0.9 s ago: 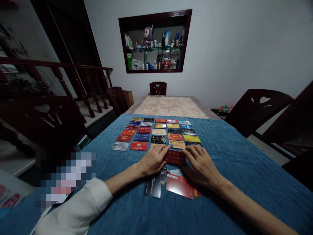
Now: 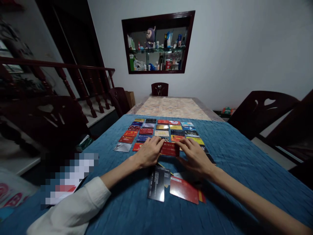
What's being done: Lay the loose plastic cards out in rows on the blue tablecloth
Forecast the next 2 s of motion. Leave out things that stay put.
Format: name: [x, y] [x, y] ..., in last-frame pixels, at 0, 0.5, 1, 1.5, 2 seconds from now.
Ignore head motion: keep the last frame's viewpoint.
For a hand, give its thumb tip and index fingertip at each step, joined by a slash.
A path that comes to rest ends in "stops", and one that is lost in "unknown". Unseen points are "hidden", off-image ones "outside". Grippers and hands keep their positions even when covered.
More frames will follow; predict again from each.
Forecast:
dark red plastic card: [170, 149] [154, 136] [146, 130] stops
left hand: [159, 153]/[166, 142] [145, 140]/[151, 134] [140, 135]/[143, 132] stops
right hand: [177, 154]/[174, 143] [161, 140]/[159, 134] [153, 133]/[152, 131] stops

